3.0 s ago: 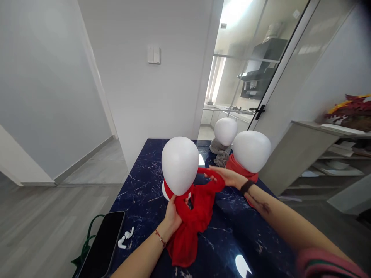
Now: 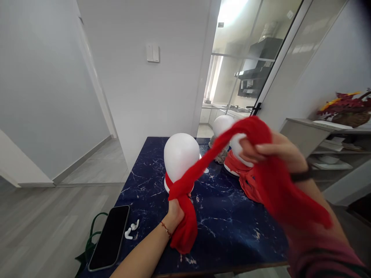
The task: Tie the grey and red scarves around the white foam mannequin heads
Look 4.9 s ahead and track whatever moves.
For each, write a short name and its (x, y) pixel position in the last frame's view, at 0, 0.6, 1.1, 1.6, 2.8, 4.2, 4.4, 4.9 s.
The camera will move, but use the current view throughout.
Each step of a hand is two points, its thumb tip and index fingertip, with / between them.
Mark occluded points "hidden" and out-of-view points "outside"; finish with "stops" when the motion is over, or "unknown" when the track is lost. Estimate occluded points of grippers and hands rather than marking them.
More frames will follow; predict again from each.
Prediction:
bright red scarf: (200, 170) (184, 206) (188, 201) (187, 220) (181, 214) (185, 207) (187, 206) (186, 204)
left hand: (179, 186)/(186, 190) (184, 190)/(187, 192) (180, 186)/(187, 189) (180, 186)/(186, 188) (175, 212)/(182, 198) (183, 206)/(184, 201) (184, 211)/(187, 205) (177, 208)/(182, 199)
right hand: (247, 133)/(231, 141) (183, 129)/(187, 132) (220, 190)/(217, 193) (176, 205)/(176, 215) (183, 196)/(181, 203) (194, 203)/(194, 202) (194, 196)/(190, 193) (197, 192)/(197, 194)

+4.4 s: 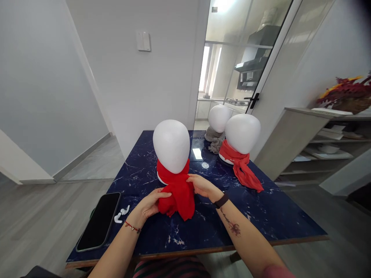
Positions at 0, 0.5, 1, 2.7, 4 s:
right hand: (184, 182)/(181, 179) (187, 178)/(187, 180) (181, 190)/(178, 191) (180, 208)/(178, 201) (182, 180)/(181, 177)

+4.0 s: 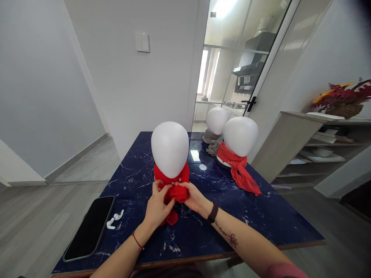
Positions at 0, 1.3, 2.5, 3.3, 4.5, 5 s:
bright red scarf: (174, 192) (162, 187) (170, 204) (170, 199) hidden (299, 230)
white foam mannequin head: (170, 151) (170, 151) (170, 151) (170, 152) hidden (301, 176)
left hand: (172, 196)/(173, 186) (146, 195)/(151, 189) (172, 195)/(171, 197) (161, 189)/(161, 177) (226, 253)/(232, 227) (158, 259)/(159, 237)
right hand: (179, 184)/(179, 181) (203, 164)/(202, 163) (171, 202)/(176, 205) (179, 190)/(180, 171) unknown

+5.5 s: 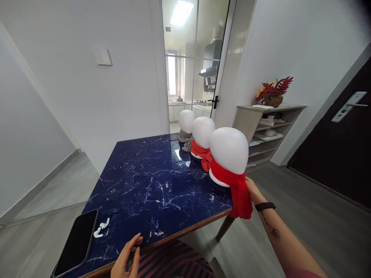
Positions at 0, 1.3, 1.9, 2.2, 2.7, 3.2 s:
right hand: (236, 177)/(233, 176) (193, 197)/(191, 193) (164, 205)/(158, 208) stops

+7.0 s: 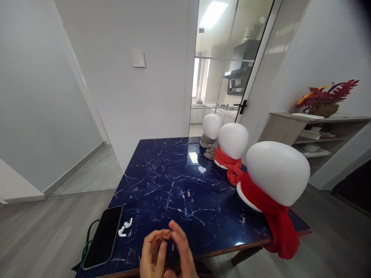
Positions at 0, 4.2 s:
right hand: (171, 267)/(171, 228) (162, 264)/(163, 232)

